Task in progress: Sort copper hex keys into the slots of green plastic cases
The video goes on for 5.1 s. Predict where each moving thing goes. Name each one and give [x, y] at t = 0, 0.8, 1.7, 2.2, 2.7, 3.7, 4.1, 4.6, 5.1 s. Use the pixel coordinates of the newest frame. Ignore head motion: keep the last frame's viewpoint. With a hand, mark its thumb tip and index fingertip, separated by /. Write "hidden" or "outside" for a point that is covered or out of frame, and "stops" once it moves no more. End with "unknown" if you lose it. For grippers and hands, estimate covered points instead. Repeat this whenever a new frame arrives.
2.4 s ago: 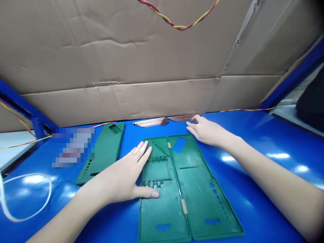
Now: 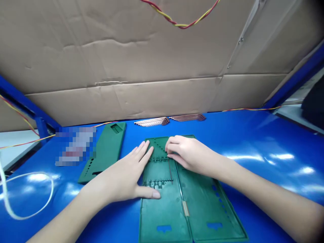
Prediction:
thinnest copper hex key: [171, 169] [170, 163] [187, 123] stops
right hand: [169, 153]/[170, 156] [167, 165]/[168, 155] [190, 122]/[191, 120] [197, 122]/[193, 122] unknown

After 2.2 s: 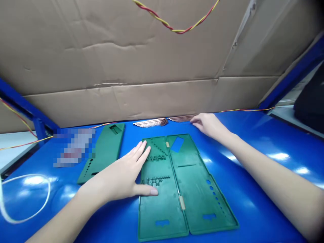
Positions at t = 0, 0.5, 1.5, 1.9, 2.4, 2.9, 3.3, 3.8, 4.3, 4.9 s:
green plastic hex key case: [179, 186] [179, 186] [179, 186] [179, 186] [179, 186] [179, 186] [179, 186] [179, 183] [166, 180] [162, 175]

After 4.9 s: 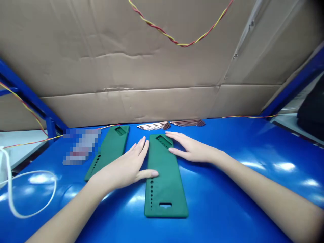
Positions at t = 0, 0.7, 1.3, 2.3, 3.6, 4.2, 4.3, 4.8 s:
green plastic hex key case: [165, 175] [152, 174] [109, 151] [108, 151] [167, 173] [171, 175] [171, 175] [179, 176]
left hand: [157, 173]/[149, 143] [138, 208]/[148, 183] unknown
right hand: [170, 151]/[165, 135] [163, 149]/[160, 132] [121, 135]/[122, 125] [169, 165]/[164, 145] [173, 164]/[165, 146] [173, 169]/[151, 164] [172, 169]/[151, 164] [178, 164]/[161, 172]

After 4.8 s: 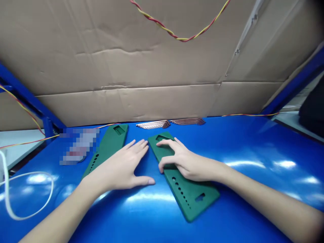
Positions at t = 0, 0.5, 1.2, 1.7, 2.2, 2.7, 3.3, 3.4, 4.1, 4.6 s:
green plastic hex key case: [179, 175] [175, 164] [174, 161] [173, 162] [174, 160] stops
left hand: [153, 185]/[152, 146] [159, 171]/[149, 135] [161, 168]/[150, 138] [161, 168]/[148, 140] [160, 165]/[148, 139] [161, 165]/[148, 141] [160, 165]/[148, 142] [161, 165]/[148, 143] [161, 164]/[148, 142] [161, 164]/[149, 140]
right hand: [179, 164]/[160, 172] [175, 179]/[165, 143] [171, 171]/[170, 150] [171, 170]/[176, 158] [177, 174]/[176, 149] [177, 174]/[179, 154] [182, 175]/[182, 153] [182, 174]/[182, 152] [181, 173]/[181, 152] [179, 169]/[182, 149]

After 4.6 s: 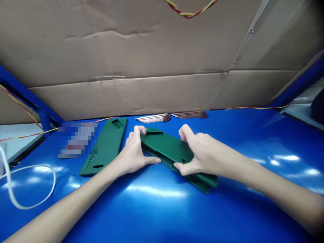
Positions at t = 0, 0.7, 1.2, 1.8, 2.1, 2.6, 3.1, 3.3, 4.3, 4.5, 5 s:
green plastic hex key case: [176, 154] [181, 165] [180, 168] stops
largest copper hex key: hidden [185, 109] [185, 109] [185, 109] [182, 110] [186, 112] [181, 102] [173, 108] [143, 149] [144, 150] [146, 155]
left hand: [160, 158]/[148, 134] [147, 150]/[148, 136] [148, 162]/[150, 138] unknown
right hand: [179, 164]/[182, 143] [203, 155]/[188, 127] [195, 163]/[181, 151] [191, 110]/[187, 112] [189, 113]/[187, 114] [189, 113]/[190, 113] [190, 109]/[185, 106] [182, 113]/[176, 111] [158, 128]/[155, 128] [157, 129]/[157, 129] [159, 131]/[153, 130]

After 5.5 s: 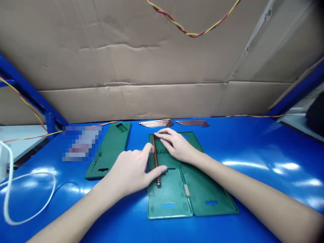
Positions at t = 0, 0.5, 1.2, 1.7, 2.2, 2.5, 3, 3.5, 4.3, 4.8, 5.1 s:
large copper hex key: [192, 122] [192, 122] [192, 122] [192, 122] [192, 122] [192, 122] [195, 116] [171, 148] [160, 158] stops
left hand: [163, 166]/[152, 157] [156, 166]/[157, 145] [161, 180]/[155, 145] [160, 183]/[156, 145] [156, 179]/[154, 139] [155, 181]/[153, 140] [155, 180]/[153, 141] [157, 175]/[156, 140] [157, 176]/[154, 140] [159, 176]/[156, 141] [160, 171]/[156, 141]
right hand: [162, 140]/[153, 135] [161, 142]/[153, 136] [166, 140]/[155, 135] [165, 141]/[154, 136] [196, 122]/[192, 119] [196, 123]/[194, 122] [197, 118]/[198, 117] [180, 143]/[176, 131] [162, 137]/[160, 137] [163, 135]/[159, 136] [164, 136]/[158, 137]

